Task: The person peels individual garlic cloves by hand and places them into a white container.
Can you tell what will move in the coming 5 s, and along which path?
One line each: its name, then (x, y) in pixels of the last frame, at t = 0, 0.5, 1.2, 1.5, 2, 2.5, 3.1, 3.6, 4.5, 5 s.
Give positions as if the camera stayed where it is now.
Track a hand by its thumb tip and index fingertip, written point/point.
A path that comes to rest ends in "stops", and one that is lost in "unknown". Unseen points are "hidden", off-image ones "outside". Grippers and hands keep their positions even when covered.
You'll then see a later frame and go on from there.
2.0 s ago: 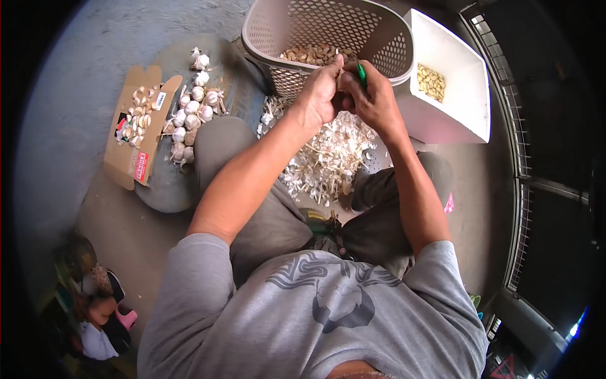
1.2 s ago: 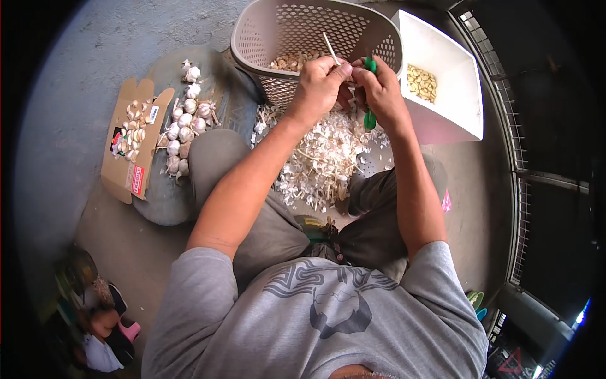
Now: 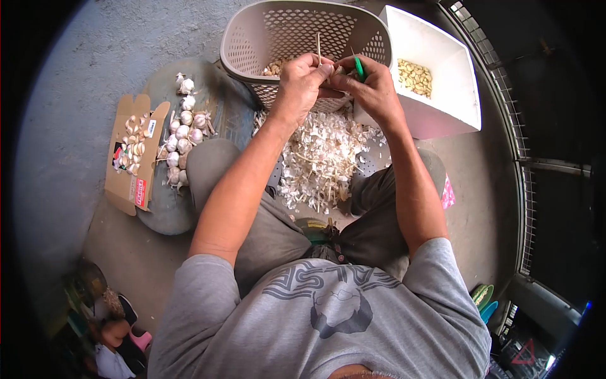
green utility knife: (360, 70) (360, 78) (376, 80) (370, 81) (367, 80) (366, 79) (379, 78) (402, 83) (356, 87) (371, 74)
garlic clove: (338, 70) (332, 73) (348, 75) (340, 76) (336, 74) (332, 71) (352, 61) hidden hidden hidden
garlic clove: hidden hidden hidden hidden hidden hidden hidden (343, 83) (325, 72) (339, 73)
left hand: (330, 63)/(334, 64) (330, 68)/(324, 63) (346, 82)/(342, 74) (334, 72)/(338, 75) (335, 72)/(337, 73) (322, 64)/(329, 74) (317, 65)/(323, 70) (333, 68)/(338, 74) (321, 65)/(326, 65) (328, 62)/(335, 67)
right hand: (334, 78)/(337, 71) (335, 78)/(333, 69) (347, 78)/(345, 68) (339, 83)/(344, 71) (340, 79)/(341, 74) (335, 73)/(340, 70) (356, 60)/(357, 53) (399, 52)/(392, 54) (330, 102)/(334, 99) (340, 72)/(342, 67)

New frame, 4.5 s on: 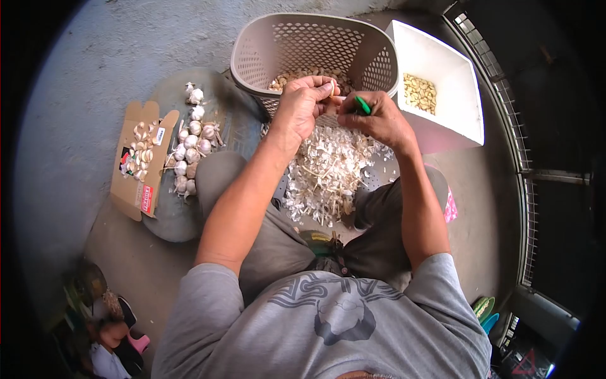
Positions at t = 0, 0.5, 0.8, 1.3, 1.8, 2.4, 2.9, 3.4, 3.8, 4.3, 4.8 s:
green utility knife: (364, 106) (379, 94) (387, 96) (381, 103) (377, 102) (374, 100) (369, 93) (380, 100) (377, 101) (376, 102) (371, 104)
garlic clove: (334, 90) (348, 92) (352, 89) (348, 92) (347, 88) (344, 91) (345, 92) (351, 89) (347, 95) (345, 91) (343, 91)
left hand: (331, 83)/(335, 83) (338, 81)/(344, 86) (345, 87)/(346, 93) (339, 85)/(344, 95) (341, 80)/(341, 99) (340, 89)/(343, 96) (345, 89)/(345, 95) (340, 90)/(334, 95) (349, 88)/(349, 89) (342, 84)/(342, 89) (340, 82)/(343, 85)
right hand: (339, 121)/(342, 117) (349, 91)/(351, 86) (358, 88)/(361, 88) (356, 92)/(356, 94) (355, 83)/(356, 93) (346, 91)/(351, 98) (345, 95)/(352, 98) (352, 92)/(355, 95) (349, 98)/(350, 93) (349, 96)/(351, 96) (343, 93)/(346, 96)

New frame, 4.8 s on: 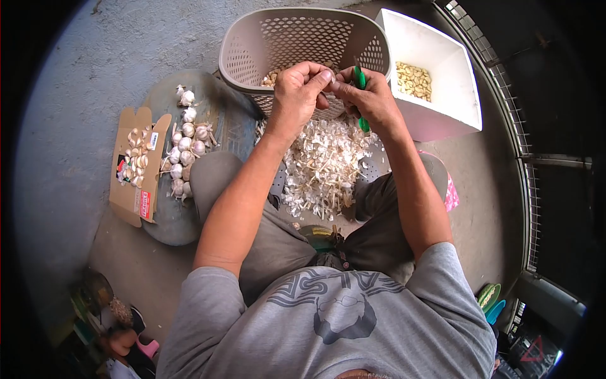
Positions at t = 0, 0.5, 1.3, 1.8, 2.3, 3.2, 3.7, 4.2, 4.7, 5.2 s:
green utility knife: (362, 93) (375, 89) (405, 84) (353, 89) (356, 88) (346, 80) (342, 90) (363, 104) (378, 101) (367, 97)
garlic clove: (332, 81) (342, 66) hidden hidden hidden hidden hidden hidden hidden hidden
garlic clove: hidden hidden hidden (332, 67) (336, 71) (327, 72) (314, 76) (337, 91) (355, 93) (342, 83)
left hand: (329, 73)/(332, 76) (316, 70)/(316, 61) (359, 99)/(352, 93) (332, 75)/(331, 79) (333, 65)/(337, 72) (322, 64)/(328, 75) (311, 63)/(323, 73) (331, 79)/(335, 90) (354, 136)/(352, 120) (334, 80)/(344, 85)
right hand: (332, 84)/(336, 87) (348, 74)/(351, 81) (394, 57)/(389, 63) (343, 58)/(330, 57) (337, 67)/(340, 71) (332, 76)/(339, 76) (324, 80)/(331, 80) (335, 94)/(344, 99) (356, 84)/(357, 95) (344, 84)/(347, 85)

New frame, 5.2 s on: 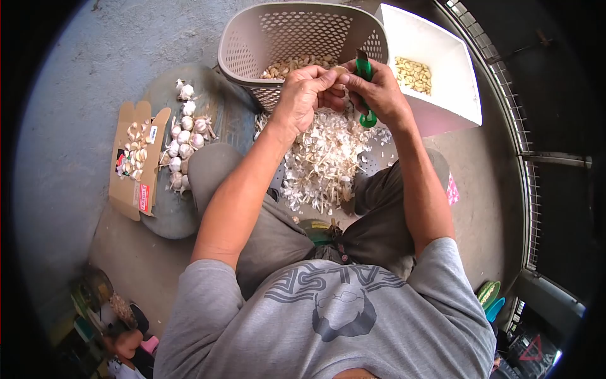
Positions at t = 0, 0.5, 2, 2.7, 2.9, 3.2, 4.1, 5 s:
green utility knife: (365, 87) (377, 83) (365, 82) (361, 88) (364, 88) (365, 85) (346, 71) (358, 85)
garlic clove: (339, 74) (328, 74) (347, 59) (336, 81) (338, 78) (340, 76) (330, 67) (320, 70)
left hand: (332, 71)/(341, 76) (316, 65)/(330, 73) (333, 96)/(336, 90) (328, 76)/(326, 82) (327, 71)/(325, 80) (325, 65)/(325, 74) (322, 59)/(329, 71) (307, 55)/(324, 63)
right hand: (341, 74)/(344, 76) (354, 75)/(351, 73) (354, 56)/(348, 51) (339, 76)/(340, 77) (344, 73)/(340, 72) (343, 74)/(338, 69) (327, 75)/(328, 67) (344, 64)/(339, 65)

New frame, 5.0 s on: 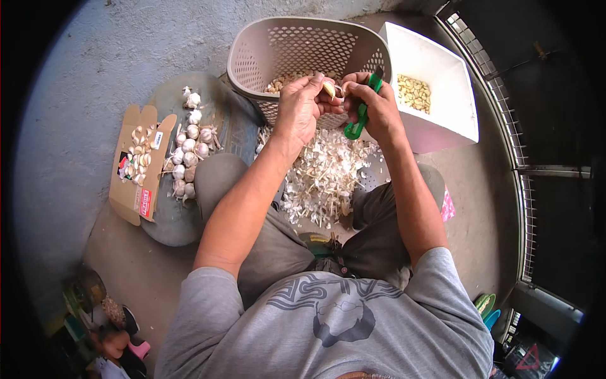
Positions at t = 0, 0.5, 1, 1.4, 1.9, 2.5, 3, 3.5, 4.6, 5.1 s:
green utility knife: (365, 104) (370, 101) (363, 91) (365, 95) (357, 101) (363, 105) (361, 108) (383, 100) (406, 97) (362, 108)
garlic clove: (329, 88) (330, 90) (337, 94) (337, 89) (333, 86) (335, 95) (335, 91) (344, 105) hidden hidden
left hand: (318, 74)/(333, 82) (325, 76)/(331, 84) (331, 82)/(335, 90) (331, 79)/(339, 86) (332, 76)/(336, 81) (333, 80)/(334, 97) (328, 81)/(335, 91) (345, 96)/(344, 94) (337, 75)/(334, 78) (336, 81)/(339, 82)
right hand: (352, 84)/(347, 84) (345, 86)/(345, 82) (344, 88)/(347, 88) (346, 83)/(347, 88) (331, 95)/(335, 100) (345, 96)/(349, 107) (343, 97)/(343, 104) (360, 87)/(362, 95) (418, 68)/(407, 68) (350, 78)/(340, 81)

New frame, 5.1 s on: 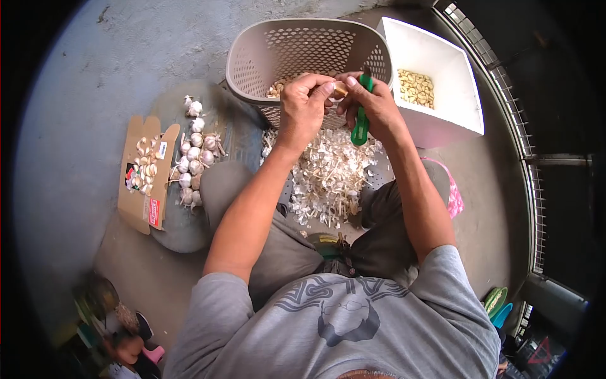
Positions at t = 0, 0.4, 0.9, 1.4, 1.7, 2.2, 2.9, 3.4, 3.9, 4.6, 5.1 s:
green utility knife: (363, 108) (358, 110) (372, 95) (362, 100) (375, 105) (440, 255) (441, 231) (462, 214) (453, 217) (418, 219) (344, 164)
garlic clove: (339, 90) (333, 92) (313, 85) hidden hidden hidden hidden hidden hidden hidden hidden
pink mesh bag of garlic: (454, 196) (454, 196) (454, 196) (454, 196) (454, 196) (454, 196) (434, 240) (413, 221) (414, 223) (440, 225) (440, 225)
whole garlic bulb: hidden hidden hidden hidden hidden hidden hidden hidden hidden (430, 232) (365, 185)
left hand: (333, 83)/(337, 83) (328, 76)/(327, 88) (312, 79)/(313, 70) (327, 85)/(329, 84) (337, 86)/(333, 80) (375, 155)/(376, 146) (439, 237)/(440, 229) (461, 214)/(464, 210) (450, 215)/(456, 212) (433, 229)/(425, 224) (367, 176)/(357, 168)
right hand: (348, 79)/(339, 82) (340, 89)/(338, 92) (351, 79)/(354, 64) (356, 84)/(346, 69) (366, 80)/(360, 93) (439, 245)/(436, 240) (411, 274)/(405, 279) (397, 239)/(394, 237) (385, 269)/(385, 269) (412, 238)/(439, 213) (373, 164)/(375, 167)

